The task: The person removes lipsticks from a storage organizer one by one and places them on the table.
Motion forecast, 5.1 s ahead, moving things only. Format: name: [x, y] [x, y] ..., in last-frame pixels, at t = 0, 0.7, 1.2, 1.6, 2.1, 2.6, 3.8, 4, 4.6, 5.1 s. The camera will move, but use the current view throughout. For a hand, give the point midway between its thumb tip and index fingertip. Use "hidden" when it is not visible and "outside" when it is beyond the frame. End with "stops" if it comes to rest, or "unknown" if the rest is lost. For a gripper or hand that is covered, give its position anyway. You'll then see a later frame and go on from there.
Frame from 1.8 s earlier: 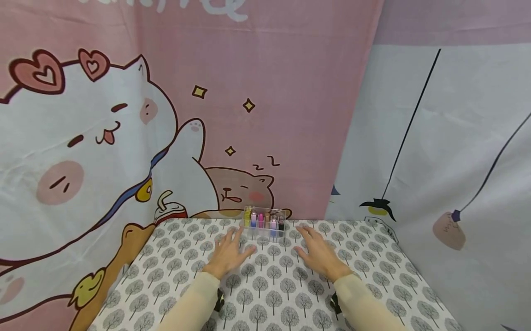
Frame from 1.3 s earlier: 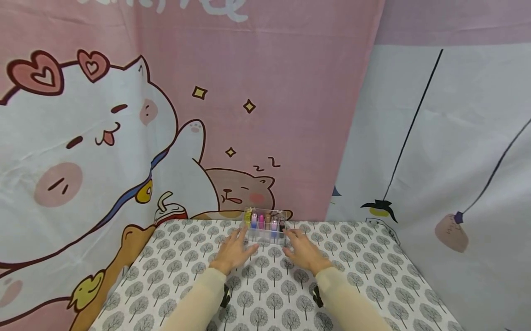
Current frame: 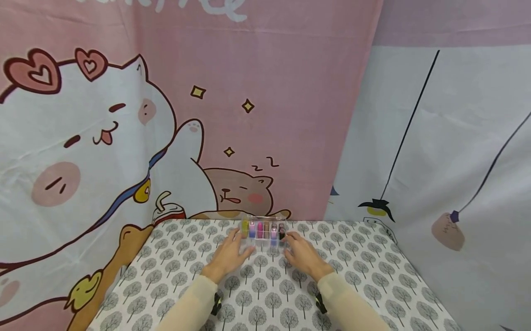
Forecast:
clear plastic lipstick organizer: [264, 233] [264, 241] [266, 246] [268, 251] [268, 258] [272, 267] stops
pink and blue lipstick: [274, 235] [276, 243] [277, 250] [280, 254] [282, 261] [287, 269] stops
black lipstick: [282, 234] [284, 244] [286, 250] [288, 254] [290, 262] [296, 269] stops
left hand: [256, 242] [253, 254] [256, 245] [256, 249] [257, 257] [261, 263] stops
right hand: [289, 246] [293, 254] [296, 260] [298, 264] [301, 273] [306, 282] [303, 267] [299, 266] [294, 264] [293, 266]

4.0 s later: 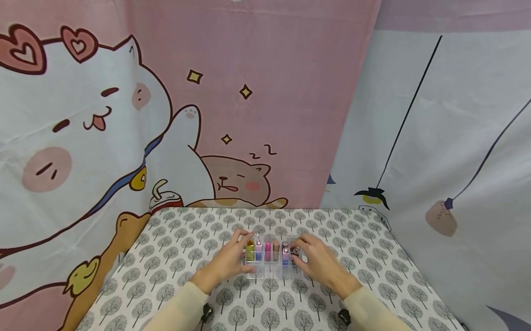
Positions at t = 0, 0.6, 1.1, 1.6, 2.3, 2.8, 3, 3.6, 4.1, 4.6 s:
pink and blue lipstick: [285, 257] [285, 257] [286, 258] [286, 258] [286, 258] [286, 258] [286, 258] [286, 253] [286, 248] [290, 241]
right hand: [296, 253] [291, 251] [290, 253] [290, 253] [290, 254] [289, 253] [289, 251] [290, 247] [292, 242] [295, 235]

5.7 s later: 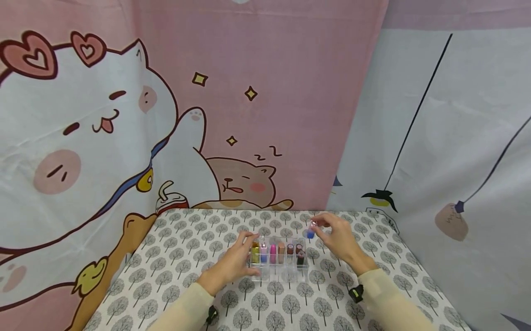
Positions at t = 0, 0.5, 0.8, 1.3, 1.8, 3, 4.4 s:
pink and blue lipstick: [312, 231] [318, 237] [320, 241] [321, 246] stops
right hand: [318, 225] [325, 231] [326, 234] [326, 239] [326, 240] [325, 237] [309, 251]

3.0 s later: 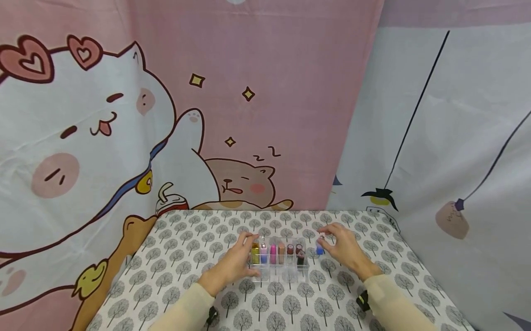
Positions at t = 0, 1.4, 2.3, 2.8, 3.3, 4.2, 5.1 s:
right hand: [324, 237] [309, 251] [305, 257] [305, 257] [305, 257] [305, 256] [306, 250]

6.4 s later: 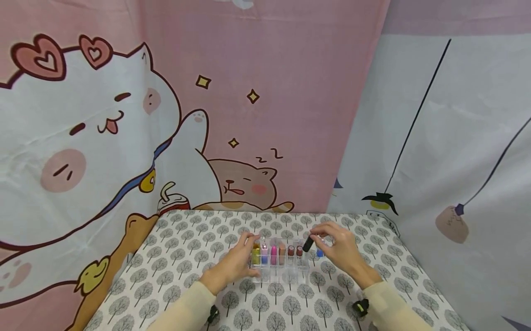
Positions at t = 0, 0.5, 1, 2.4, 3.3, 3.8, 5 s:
black lipstick: [309, 244] [317, 238] [326, 237] [331, 245] stops
right hand: [318, 236] [326, 232] [336, 229] [339, 239] [335, 243] [334, 243] [318, 241]

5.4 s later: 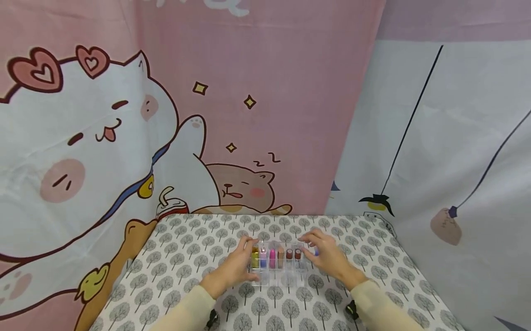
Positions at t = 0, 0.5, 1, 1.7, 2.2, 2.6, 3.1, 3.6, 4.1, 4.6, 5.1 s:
right hand: [307, 247] [302, 250] [302, 253] stops

